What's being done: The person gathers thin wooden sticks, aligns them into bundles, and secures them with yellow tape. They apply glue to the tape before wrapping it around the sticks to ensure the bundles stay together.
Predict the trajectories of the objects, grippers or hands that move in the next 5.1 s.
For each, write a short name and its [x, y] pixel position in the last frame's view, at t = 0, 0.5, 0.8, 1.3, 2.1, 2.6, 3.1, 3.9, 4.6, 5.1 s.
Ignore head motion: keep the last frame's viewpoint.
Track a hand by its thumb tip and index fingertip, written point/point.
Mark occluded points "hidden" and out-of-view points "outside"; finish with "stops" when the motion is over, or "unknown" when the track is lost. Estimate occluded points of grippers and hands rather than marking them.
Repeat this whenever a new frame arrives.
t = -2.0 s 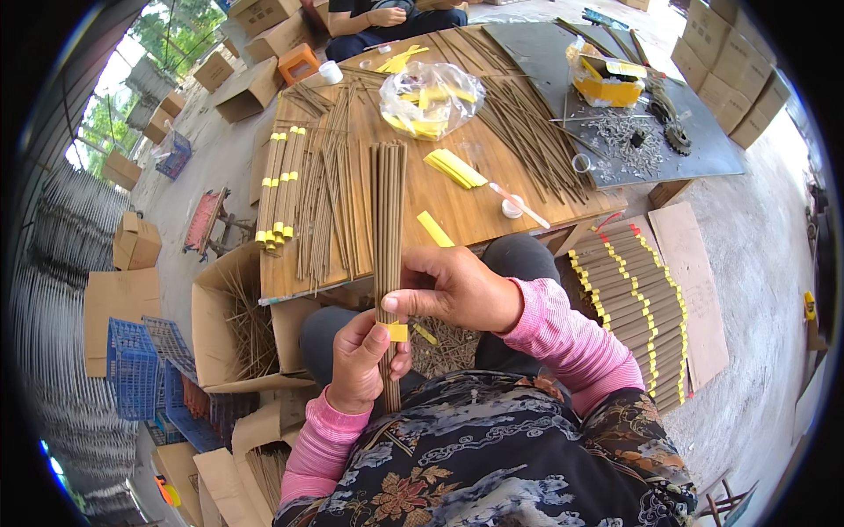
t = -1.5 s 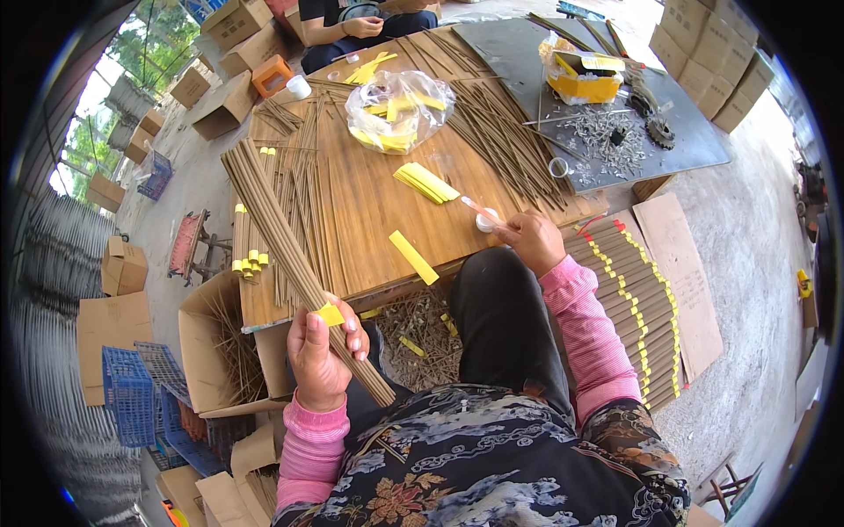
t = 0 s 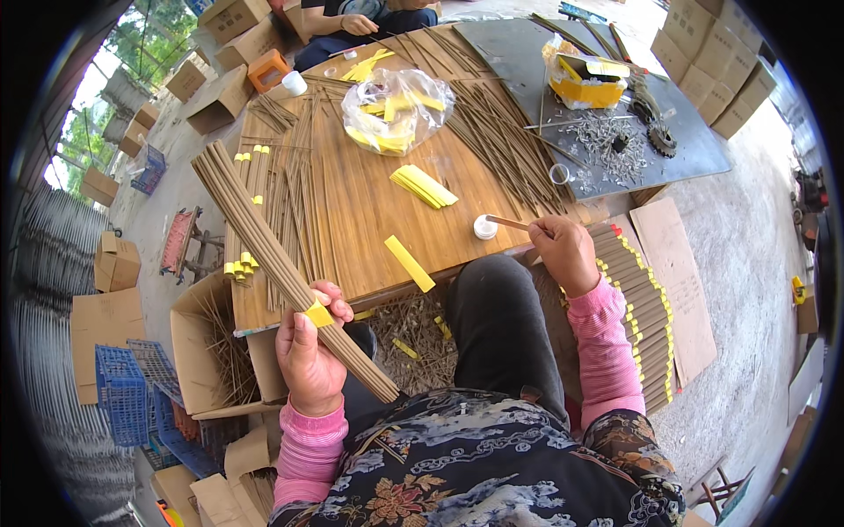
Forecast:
bundle of thin wooden sticks: [290, 275] [269, 299] [259, 314] [252, 330] [255, 330] [249, 332] [252, 330] [245, 329] [263, 302] [287, 287]
flat glue spatula: [516, 225] [508, 233] [390, 319] [331, 366] [320, 372] [327, 397] [320, 374] [328, 398] [494, 221] [487, 218]
yellow paper strip: [318, 315] [304, 336] [298, 353] [287, 372] [292, 376] [288, 373] [290, 376] [282, 367] [297, 339] [322, 330]
left hand: [297, 320]/[325, 297] [282, 340]/[310, 318] [276, 358]/[303, 332] [269, 376]/[296, 347] [277, 385]/[301, 350] [266, 379]/[298, 354] [273, 381]/[300, 354] [261, 373]/[290, 347] [278, 347]/[303, 321] [304, 333]/[330, 314]
right hand: [536, 227]/[538, 231] [537, 243]/[531, 253] [442, 306]/[436, 316] [380, 347]/[377, 356] [367, 353]/[363, 364] [368, 371]/[366, 383] [365, 357]/[367, 370] [366, 375]/[366, 387] [511, 230]/[510, 222] [500, 230]/[502, 222]

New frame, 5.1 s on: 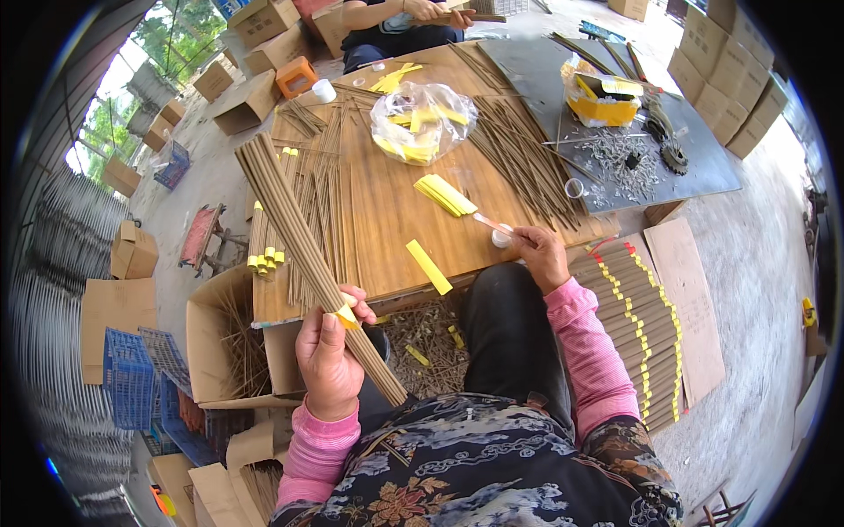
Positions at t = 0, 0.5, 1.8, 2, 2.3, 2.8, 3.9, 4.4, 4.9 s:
bundle of thin wooden sticks: [315, 273] [347, 281] [338, 320] [336, 320] [340, 321] [331, 318] [264, 314] [256, 334] [295, 335]
yellow paper strip: [344, 316] [374, 346] [359, 389] [356, 385] [358, 387] [354, 384] [297, 354] [308, 355] hidden
left hand: [328, 317]/[353, 302] [360, 347]/[370, 320] [334, 388]/[376, 358] [333, 384]/[373, 355] [335, 379]/[374, 348] [327, 383]/[369, 352] [284, 366]/[298, 328] [200, 327]/[196, 277] [218, 287]/[222, 265]
right hand: [516, 241]/[518, 234] [382, 382]/[383, 292] [378, 395]/[343, 365] [379, 393]/[344, 363] [361, 391]/[347, 378] [374, 376]/[335, 339] [351, 399]/[324, 339] [362, 383]/[347, 336] [331, 357]/[345, 337]

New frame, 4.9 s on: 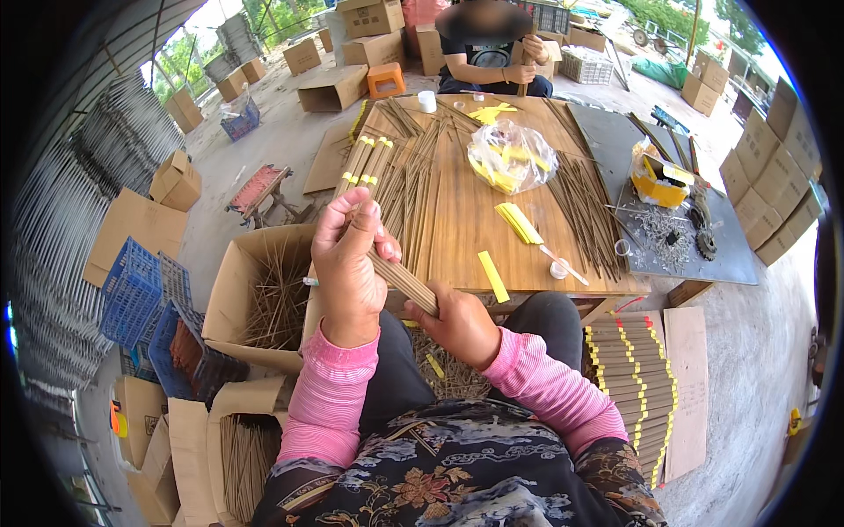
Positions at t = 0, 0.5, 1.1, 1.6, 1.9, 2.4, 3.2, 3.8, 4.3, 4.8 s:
bundle of thin wooden sticks: [400, 278] [410, 291] [427, 293] [430, 302] [447, 306] [479, 337] [436, 373] [404, 352] [397, 345] [397, 341]
yellow paper strip: [493, 275] [493, 275] [493, 275] [493, 275] [493, 275] [493, 275] [493, 275] [492, 271] [498, 235] [497, 238]
left hand: [368, 204]/[369, 190] [372, 204]/[377, 198] [356, 246]/[391, 192] [455, 268]/[450, 255] [489, 277]/[468, 234] [497, 332]/[493, 292] [464, 357]/[472, 361] [421, 320]/[433, 334] [413, 316]/[426, 330] [414, 313]/[427, 327]
right hand: [411, 314]/[426, 302] [409, 318]/[421, 300] [414, 321]/[419, 312] [421, 328]/[418, 299] [424, 341]/[417, 292] [483, 312]/[499, 298] [463, 332]/[467, 334] [504, 293]/[503, 289] [505, 246]/[514, 255] [507, 242]/[510, 243]

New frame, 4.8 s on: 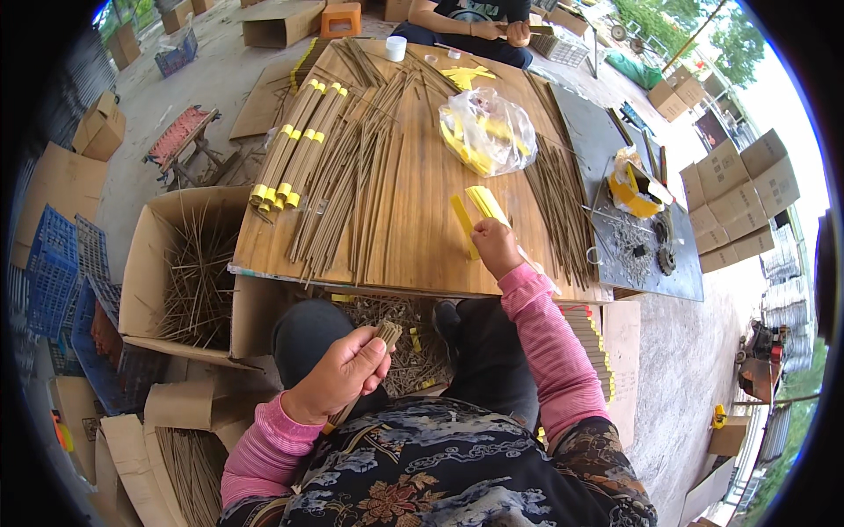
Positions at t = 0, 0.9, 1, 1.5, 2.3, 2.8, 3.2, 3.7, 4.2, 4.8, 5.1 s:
bundle of thin wooden sticks: [361, 373] [362, 368] [363, 370] [352, 378] [364, 401] [371, 406] [374, 404] [376, 406] [386, 403] [392, 404] [405, 414]
yellow paper strip: [328, 427] [329, 422] [329, 424] [331, 439] [344, 460] [349, 464] hidden hidden hidden hidden hidden
yellow paper strip: hidden [477, 218] [484, 211] [408, 336] [428, 384] [406, 368] [405, 365] [406, 366] [416, 371] [419, 363] [409, 355]
left hand: [382, 340]/[394, 352] [384, 336]/[397, 349] [384, 338]/[398, 349] [366, 335]/[372, 306] [379, 359]/[398, 356] [396, 371]/[408, 348] [397, 374]/[407, 334] [405, 377]/[406, 333] [406, 366]/[419, 342] [413, 371]/[415, 337] [430, 385]/[430, 340]
right hand: [473, 231]/[476, 232] [480, 229]/[483, 220] [483, 227]/[486, 218] [427, 345]/[414, 336] [423, 367]/[428, 381] [415, 374]/[421, 373] [415, 371]/[424, 374] [417, 372]/[430, 373] [425, 373]/[433, 377] [433, 370]/[443, 359] [441, 385]/[438, 377]

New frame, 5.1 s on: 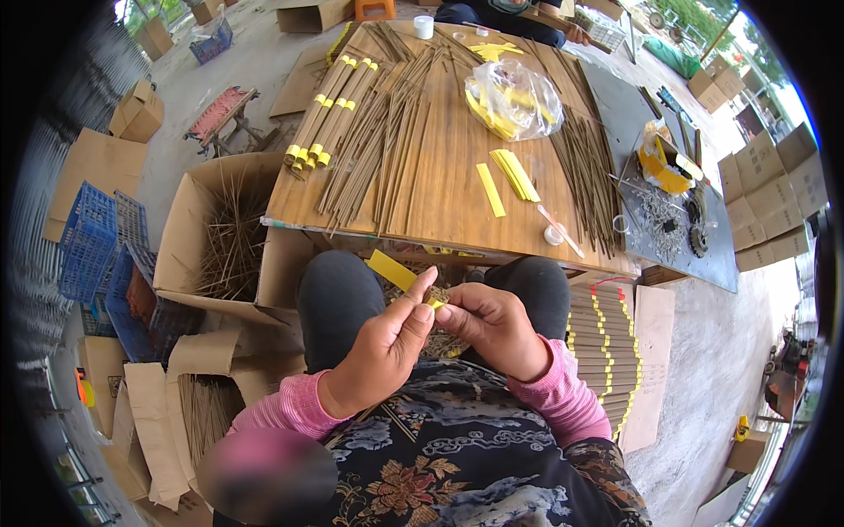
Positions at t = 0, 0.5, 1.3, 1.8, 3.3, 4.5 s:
bundle of thin wooden sticks: [402, 345] [411, 363] [416, 377] [418, 385] [408, 367] [411, 377]
yellow paper strip: [411, 285] [435, 314] [452, 363] [461, 369] [455, 339] [435, 308]
left hand: [427, 313]/[435, 273] [448, 337]/[456, 284] [454, 357]/[456, 291] [446, 334]/[467, 302] [433, 323]/[462, 317] [440, 326]/[457, 350]
right hand: [440, 318]/[441, 313] [461, 348]/[446, 333] [469, 354]/[459, 348] [474, 361]/[466, 357] [451, 330]/[448, 304] [458, 335]/[458, 304]

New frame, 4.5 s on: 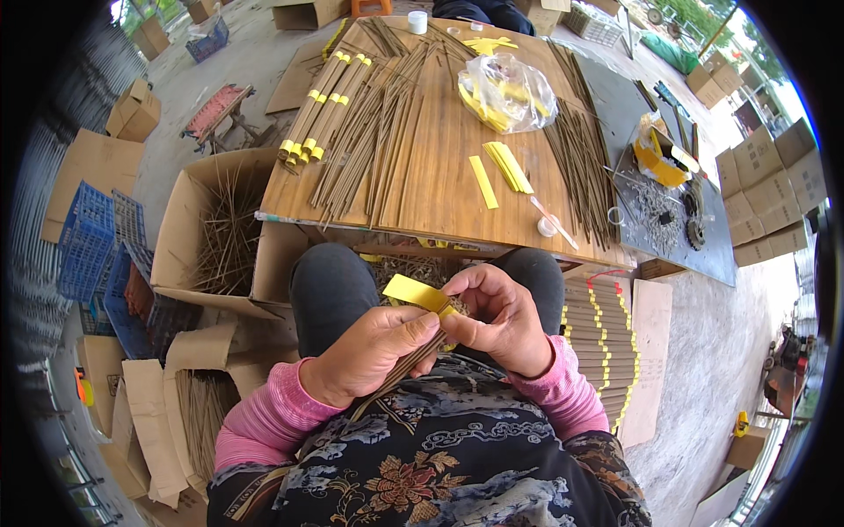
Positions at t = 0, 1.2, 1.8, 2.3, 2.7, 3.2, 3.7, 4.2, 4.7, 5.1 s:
bundle of thin wooden sticks: [401, 366] [401, 361] [400, 359] [404, 346] [409, 348] [413, 360] [416, 371] [418, 375] [421, 379] [413, 368]
yellow paper strip: [425, 296] [454, 330] [452, 330] [448, 307] [422, 279] [423, 297] [444, 336] [461, 358] [469, 376] [469, 360]
left hand: [430, 315]/[447, 339] [432, 319]/[445, 339] [431, 317]/[443, 337] [427, 309]/[443, 317] [436, 318]/[440, 290] [445, 337]/[449, 279] [461, 346]/[439, 280] [454, 353]/[448, 286] [464, 338]/[471, 292] [462, 336]/[453, 282]
right hand: [447, 324]/[448, 292] [448, 336]/[439, 292] [448, 331]/[440, 292] [443, 318]/[463, 265] [446, 323]/[456, 313] [456, 345]/[445, 326] [468, 358]/[456, 340] [471, 357]/[463, 351] [482, 368]/[469, 364] [502, 367]/[474, 336]

